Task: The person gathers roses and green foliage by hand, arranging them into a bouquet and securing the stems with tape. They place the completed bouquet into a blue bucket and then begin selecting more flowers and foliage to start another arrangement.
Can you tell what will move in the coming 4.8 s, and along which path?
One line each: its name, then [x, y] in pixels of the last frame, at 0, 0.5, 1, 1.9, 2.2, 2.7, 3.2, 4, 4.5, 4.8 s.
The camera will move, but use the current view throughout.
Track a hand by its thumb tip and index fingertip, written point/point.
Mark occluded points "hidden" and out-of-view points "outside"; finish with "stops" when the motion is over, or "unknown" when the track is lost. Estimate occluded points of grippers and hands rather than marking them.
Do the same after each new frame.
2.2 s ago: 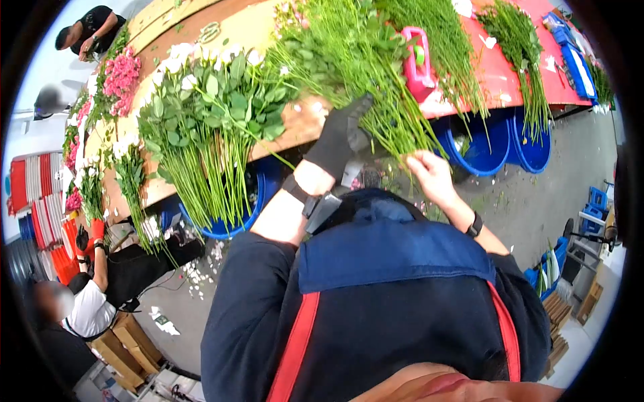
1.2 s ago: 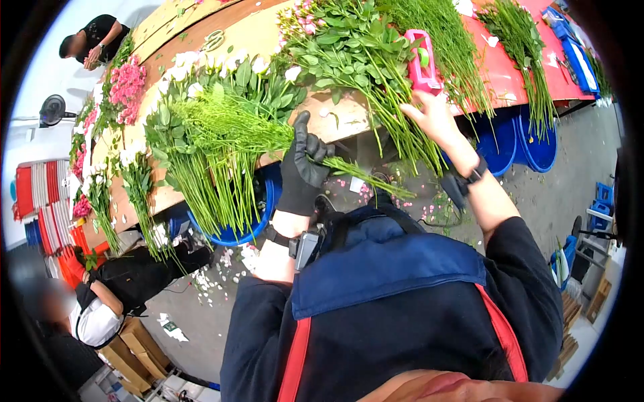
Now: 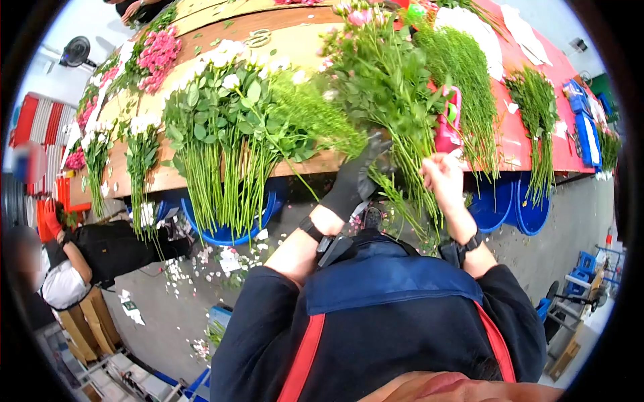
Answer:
bouquet of roses and green foliage: [332, 131] [326, 158] [296, 170] [221, 195] [180, 224] [181, 222] [181, 212] [192, 203] [203, 196] [191, 197]
left hand: [371, 142]/[382, 135] [365, 188]/[359, 162] [327, 180]/[341, 177] [250, 241]/[254, 229] [203, 242]/[221, 238] [195, 223]/[204, 229] [194, 223]/[203, 213] [206, 213]/[217, 213] [203, 230]/[218, 226] [205, 236]/[216, 228]
right hand: [426, 161]/[425, 160] [441, 131]/[445, 130] [444, 108]/[448, 106] [297, 232]/[293, 229] [221, 259]/[228, 253] [249, 167]/[267, 169] [265, 153]/[274, 157] [301, 167]/[301, 171] [254, 238]/[253, 244] [241, 239]/[236, 240]

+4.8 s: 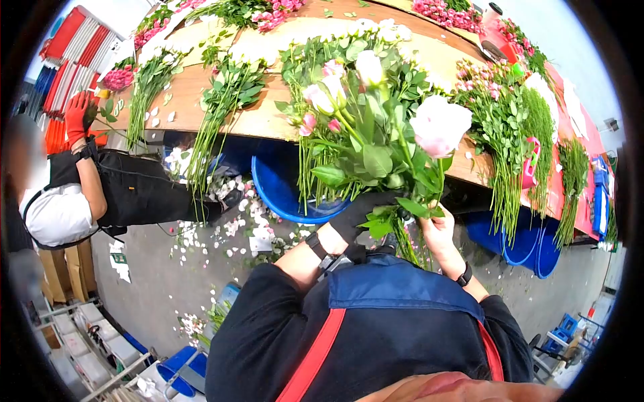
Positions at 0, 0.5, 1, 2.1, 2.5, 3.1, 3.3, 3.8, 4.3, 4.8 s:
bouquet of roses and green foliage: [372, 151] [368, 149] [415, 153] [536, 187] [536, 185] [545, 191] [537, 175] [556, 207] [567, 204] [588, 183]
left hand: [392, 200]/[405, 194] [390, 207]/[404, 198] [442, 185]/[446, 181] [536, 197]/[533, 192] [538, 198]/[531, 189] [542, 205]/[539, 195] [537, 187]/[534, 180] [556, 211]/[546, 208] [557, 212]/[557, 200] [591, 211]/[598, 209]
right hand: [420, 213]/[416, 212] [407, 213]/[412, 214] [425, 230]/[444, 200] [552, 191]/[552, 189] [546, 204]/[544, 205] [533, 200]/[534, 195] [540, 197]/[536, 199] [560, 218]/[556, 215] [564, 214]/[560, 216] [579, 233]/[581, 231]

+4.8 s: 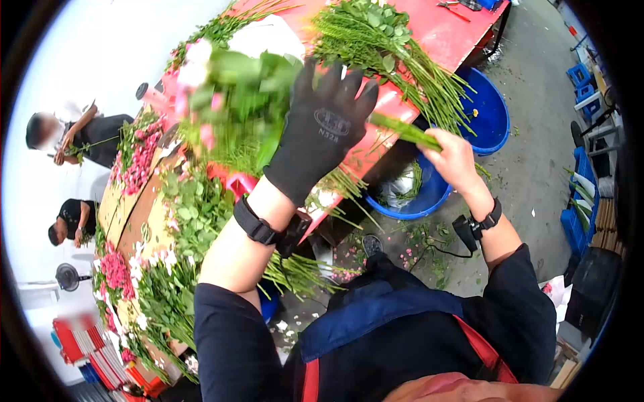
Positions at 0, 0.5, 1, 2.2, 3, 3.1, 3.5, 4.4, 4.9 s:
bouquet of roses and green foliage: [297, 106] [401, 24] [385, 54] hidden hidden hidden hidden hidden hidden
bouquet of roses and green foliage: hidden hidden hidden [187, 316] [193, 290] [187, 291] [191, 306] [200, 331] [201, 323]
left hand: [361, 130]/[369, 94] [335, 211]/[329, 184] [332, 223]/[321, 202] [197, 308]/[205, 295] [210, 300]/[214, 289] [202, 299]/[206, 292] [206, 317]/[207, 308] [215, 334]/[216, 323] [217, 326]/[219, 315]
right hand: [423, 149]/[426, 136] [438, 63]/[442, 52] [332, 138]/[334, 125] [237, 273]/[247, 261] [239, 309]/[232, 304] [242, 316]/[234, 311] [270, 335]/[260, 329] [265, 257]/[269, 254] [240, 271]/[244, 264]

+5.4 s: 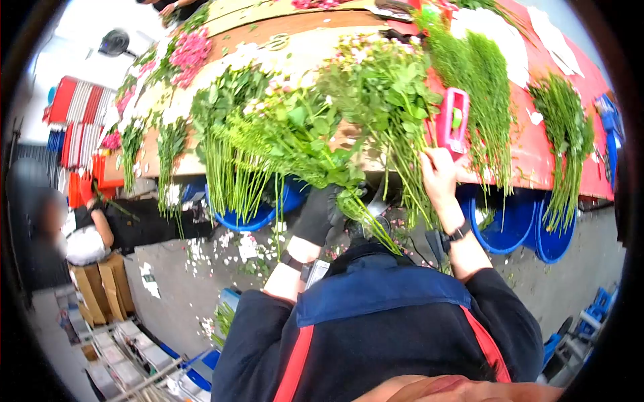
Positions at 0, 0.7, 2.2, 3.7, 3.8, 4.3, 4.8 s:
bouquet of roses and green foliage: [307, 156] [250, 170] [211, 189] [199, 181] [195, 184] [193, 187] [190, 191]
left hand: [335, 176]/[348, 167] [279, 222]/[282, 200] [218, 194]/[230, 189] [193, 214]/[201, 206] [185, 214]/[194, 206] [189, 216]/[196, 207] [190, 211]/[197, 213]
right hand: [423, 157]/[426, 155] [291, 236]/[302, 221] [263, 159]/[267, 164] [233, 220]/[232, 214] [230, 221]/[230, 216] [227, 224]/[227, 221] [220, 226]/[221, 224]

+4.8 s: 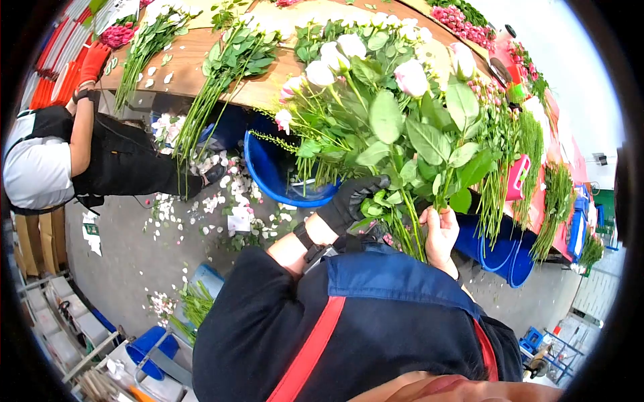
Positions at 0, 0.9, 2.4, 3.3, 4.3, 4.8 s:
bouquet of roses and green foliage: [372, 146] [367, 134] [517, 201] [538, 217] [540, 207] [541, 218]
left hand: [378, 178]/[392, 183] [388, 188]/[401, 178] [518, 219]/[516, 216] [532, 230]/[530, 219] [526, 214]/[523, 203] [542, 229]/[532, 224]
right hand: [430, 211]/[430, 209] [406, 195]/[407, 190] [529, 218]/[526, 212] [523, 212]/[527, 205] [548, 217]/[545, 213] [533, 220]/[532, 218]

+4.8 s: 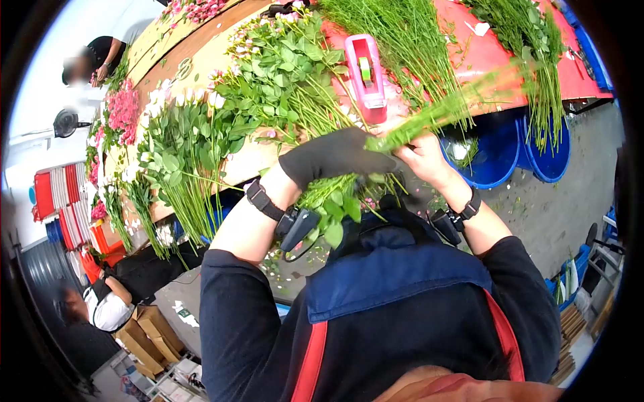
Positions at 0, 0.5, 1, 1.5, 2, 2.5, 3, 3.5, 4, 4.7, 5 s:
bouquet of roses and green foliage: [347, 161] [405, 92] [553, 43] [544, 58] hidden hidden hidden hidden hidden hidden hidden
bunch of feathery green foliage: hidden hidden hidden hidden hidden hidden hidden [407, 63] [259, 143] [267, 154] [292, 139]
left hand: [393, 165]/[380, 162] [445, 125]/[439, 92] [481, 146]/[488, 123] [438, 156]/[437, 135] [425, 163]/[424, 143] [421, 167]/[417, 151] [426, 167]/[422, 153] [396, 111]/[404, 90] [295, 154]/[306, 141] [297, 156]/[312, 145] [326, 144]/[340, 134]
right hand: [390, 147]/[389, 143] [487, 141]/[496, 115] [565, 79]/[569, 77] [464, 73]/[467, 75] [493, 79]/[491, 78] [453, 64]/[455, 66] [473, 58]/[474, 60] [445, 172]/[440, 162] [377, 193]/[379, 191] [420, 100]/[429, 98] [425, 97]/[432, 95]

